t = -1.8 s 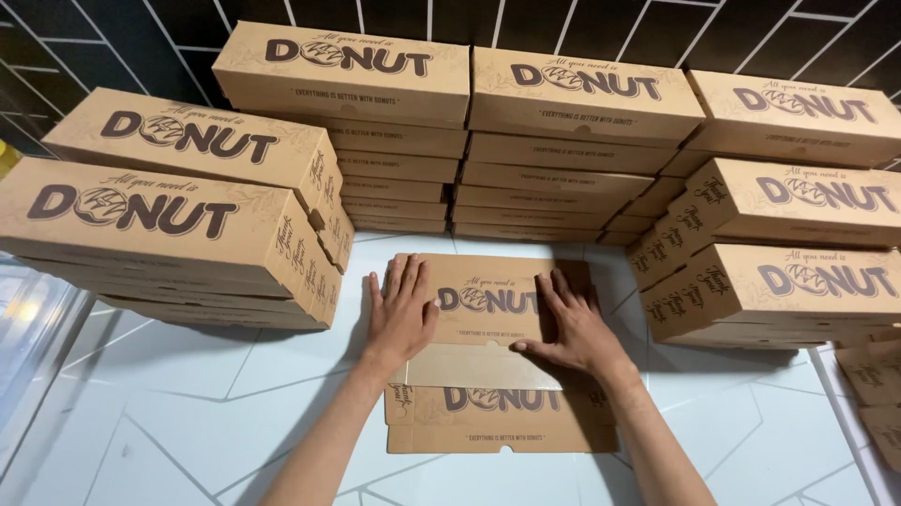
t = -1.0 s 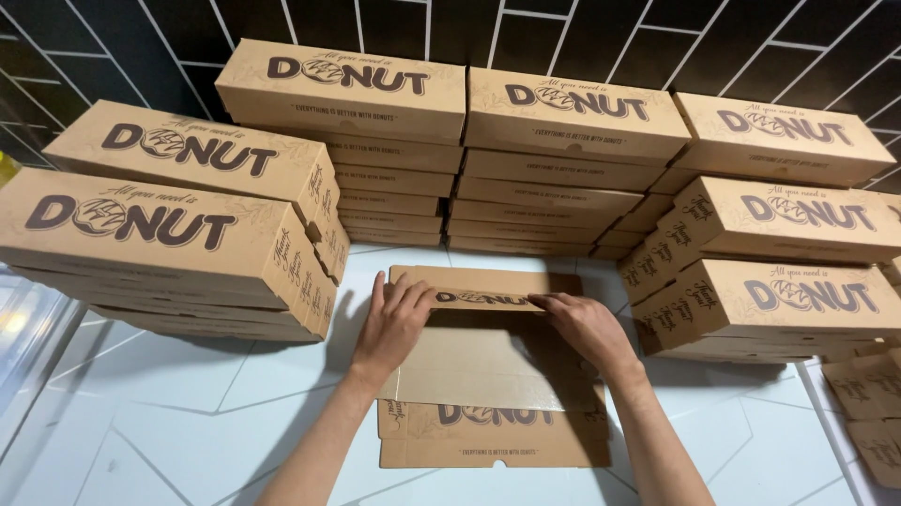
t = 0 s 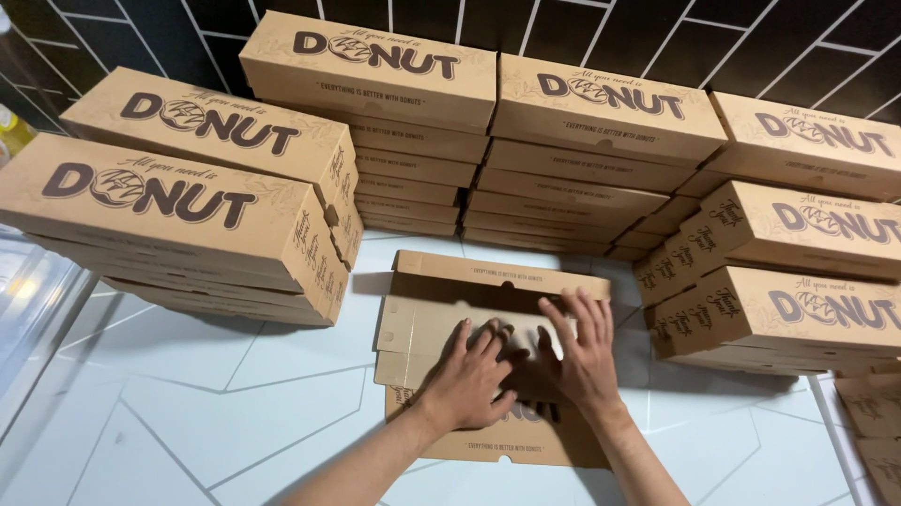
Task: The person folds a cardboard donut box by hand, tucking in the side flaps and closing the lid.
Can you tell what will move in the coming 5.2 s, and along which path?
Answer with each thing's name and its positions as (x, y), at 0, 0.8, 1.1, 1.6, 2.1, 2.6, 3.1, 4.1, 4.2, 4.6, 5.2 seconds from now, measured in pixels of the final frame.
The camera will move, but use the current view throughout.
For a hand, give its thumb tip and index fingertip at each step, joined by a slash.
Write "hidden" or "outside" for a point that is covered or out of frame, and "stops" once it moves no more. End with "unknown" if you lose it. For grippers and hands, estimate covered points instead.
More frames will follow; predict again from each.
flat cardboard donut box: (490, 326) (493, 316) (494, 316) (497, 308) (502, 311) (501, 310) (501, 311) (503, 325) (504, 336) (513, 316) (508, 316)
left hand: (515, 397)/(502, 375) (502, 413)/(496, 351) (507, 401)/(494, 361) (449, 362)/(490, 329) (488, 393)/(498, 345) (501, 402)/(504, 353) (503, 406)/(506, 359) (413, 410)/(429, 361) (406, 406)/(423, 384) (432, 324)/(400, 343) (499, 352)/(498, 313)
right hand: (536, 335)/(545, 302) (525, 409)/(522, 362) (525, 406)/(526, 357) (547, 369)/(541, 333) (511, 395)/(513, 347) (507, 398)/(510, 347) (504, 396)/(512, 344) (572, 412)/(567, 404) (572, 422)/(573, 409) (592, 356)/(596, 325) (508, 377)/(513, 330)

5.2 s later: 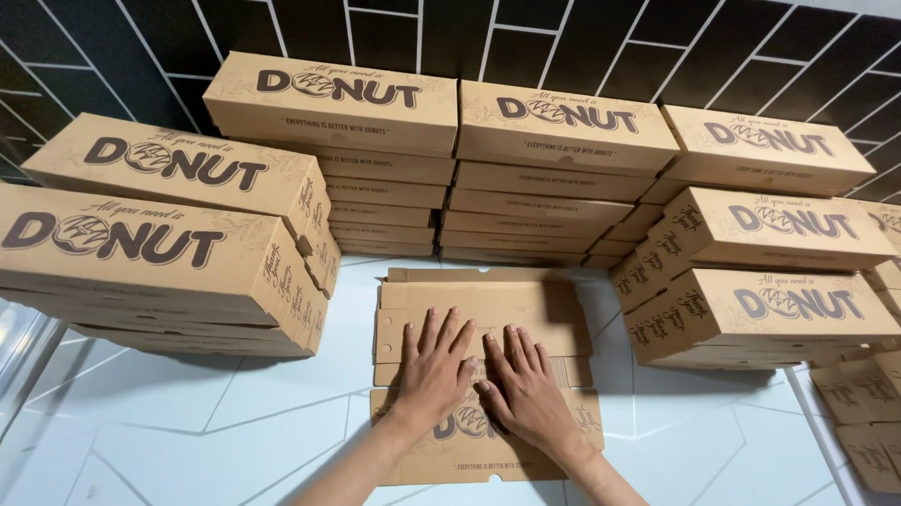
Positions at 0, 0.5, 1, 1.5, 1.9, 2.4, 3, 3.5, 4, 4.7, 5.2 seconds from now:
flat cardboard donut box: (481, 322) (476, 315) (477, 315) (475, 318) (477, 318) (479, 321) (477, 318) (474, 320) (474, 323) (470, 377) (465, 374)
left hand: (476, 358)/(473, 320) (483, 367)/(474, 321) (478, 372)/(481, 333) (473, 374)/(474, 332) (480, 385)/(481, 340) (487, 389)/(483, 343) (455, 367)/(442, 324) (440, 366)/(430, 325) (383, 343)/(365, 320) (327, 367)/(359, 372) (510, 320)/(508, 290)
right hand: (484, 382)/(487, 335) (493, 374)/(504, 329) (492, 380)/(492, 334) (490, 382)/(492, 337) (495, 378)/(493, 336) (487, 389)/(485, 343) (508, 374)/(518, 331) (517, 371)/(529, 328) (568, 351)/(578, 328) (579, 400)/(580, 402) (560, 311)/(560, 293)

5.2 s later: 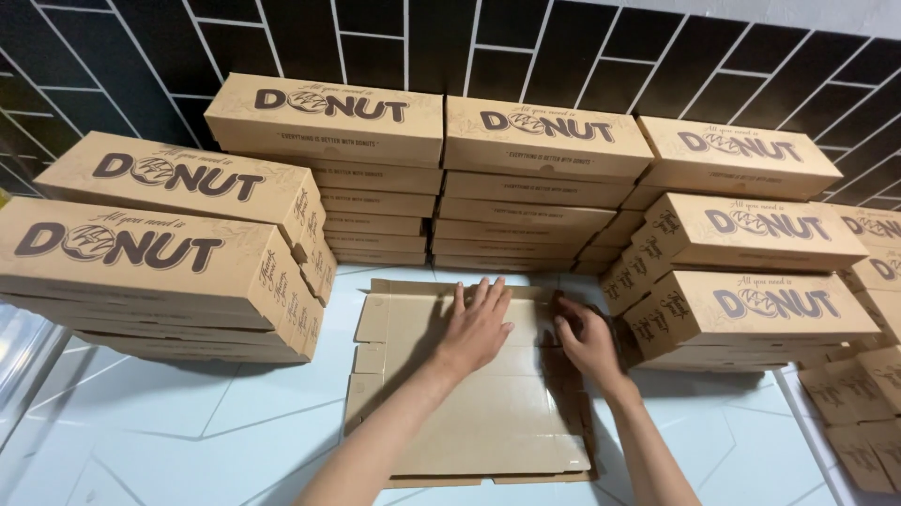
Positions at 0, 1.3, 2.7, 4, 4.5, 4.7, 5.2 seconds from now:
left hand: (512, 325)/(508, 296) (516, 327)/(525, 298) (512, 340)/(519, 332) (526, 338)/(533, 322) (519, 344)/(529, 332) (521, 340)/(523, 335) (521, 385)/(514, 350)
right hand: (560, 316)/(560, 299) (531, 306)/(530, 284) (546, 325)/(533, 311) (544, 339)/(535, 332) (557, 337)/(546, 349) (559, 338)/(554, 329) (519, 293)/(537, 296)

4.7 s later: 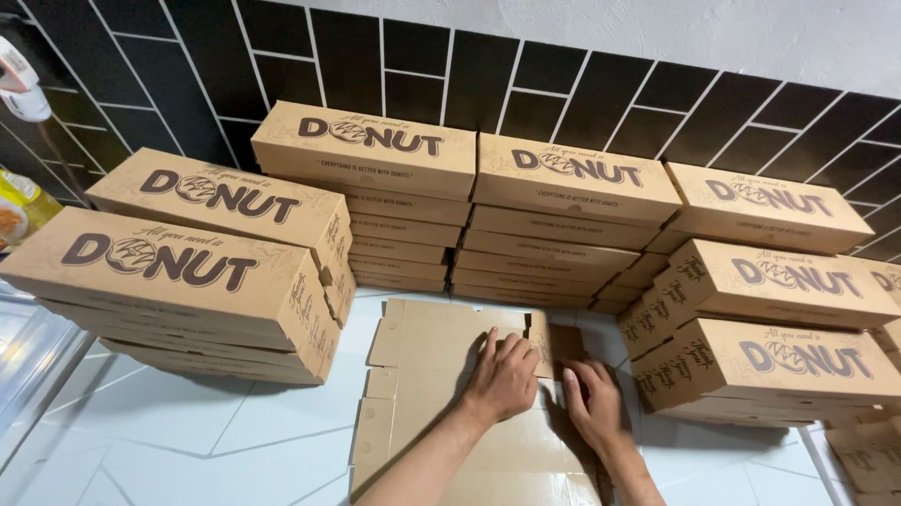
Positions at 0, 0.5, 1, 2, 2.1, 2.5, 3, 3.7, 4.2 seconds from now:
flat cardboard donut box: (470, 403) (470, 394) (473, 365) (466, 354) (464, 355) (464, 353) (465, 353) (466, 356) (471, 359)
left hand: (530, 372)/(533, 367) (528, 418)/(522, 381) (518, 379)/(517, 349) (521, 376)/(524, 325) (526, 379)/(529, 329) (522, 378)/(533, 343) (517, 377)/(528, 352) (515, 381)/(531, 348) (518, 382)/(530, 357)
right hand: (568, 372)/(564, 363) (531, 324)/(548, 329) (565, 325)/(566, 307) (536, 377)/(536, 348) (530, 381)/(531, 353) (536, 374)/(540, 353) (537, 367)/(534, 339) (542, 368)/(535, 360) (538, 372)/(535, 345)

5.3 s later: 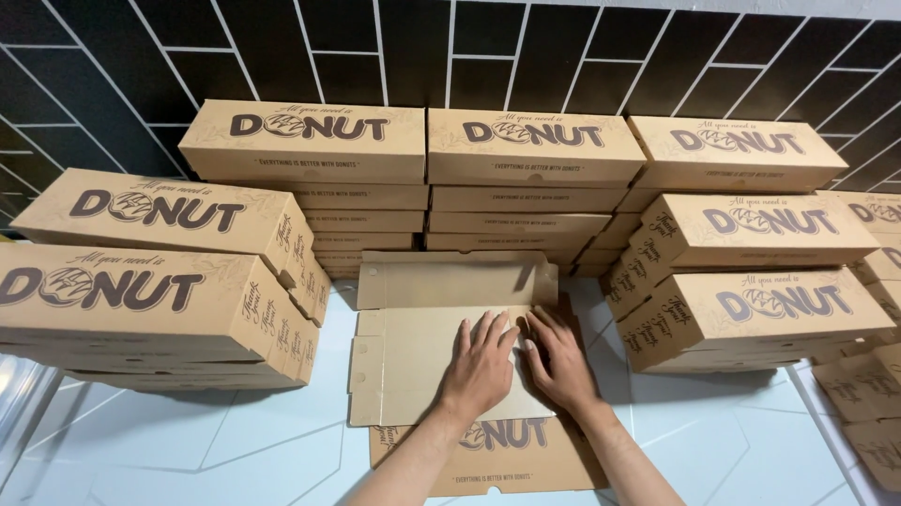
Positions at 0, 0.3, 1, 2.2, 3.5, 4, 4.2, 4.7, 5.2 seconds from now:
flat cardboard donut box: (453, 339) (451, 337) (455, 332) (454, 315) stops
left hand: (502, 358)/(516, 329) (506, 358)/(514, 325) (509, 371)/(502, 328) (511, 357)/(502, 328) (508, 364)/(514, 340) (511, 368)/(504, 361) (510, 370)/(507, 354) (507, 374)/(526, 365) (515, 364)/(479, 324)
right hand: (526, 341)/(525, 314) (528, 342)/(528, 313) (557, 334)/(557, 324) (548, 323)/(562, 310) (543, 350)/(526, 343) (579, 360)/(562, 351) (558, 382)/(545, 351) (540, 412)/(533, 384) (537, 404)/(543, 390)

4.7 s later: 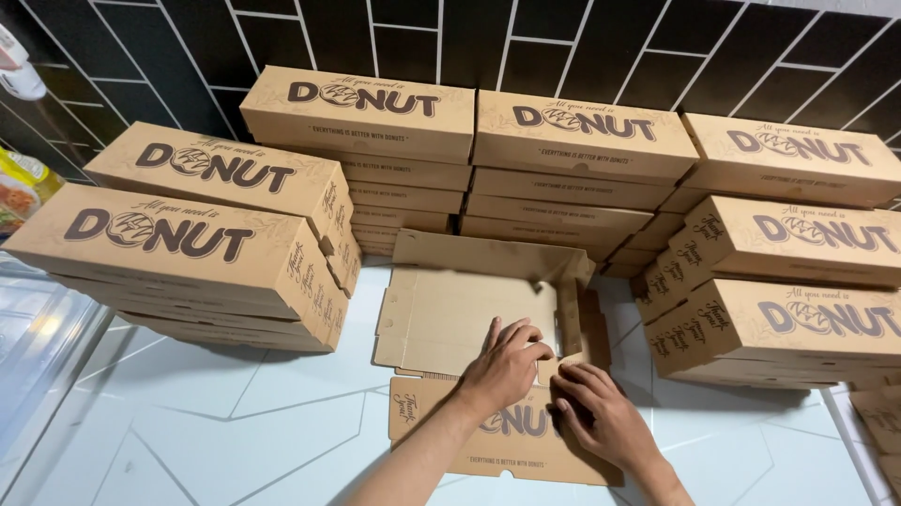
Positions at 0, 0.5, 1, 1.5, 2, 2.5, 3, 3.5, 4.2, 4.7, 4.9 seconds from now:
flat cardboard donut box: (479, 309) (477, 305) (502, 356) stops
left hand: (529, 364)/(549, 358) (537, 356)/(505, 313) (470, 335)/(468, 313) (450, 291)/(431, 272) (427, 292)/(425, 262) (428, 299)/(444, 279) (431, 297)/(442, 275) (437, 297)/(445, 279) (435, 299)/(440, 281) (434, 298)/(445, 286) (428, 293)/(428, 282)
right hand: (559, 405)/(554, 376) (558, 396)/(564, 383) (505, 386)/(504, 347) (502, 400)/(506, 375) (461, 309)/(460, 278) (455, 305)/(449, 273) stops

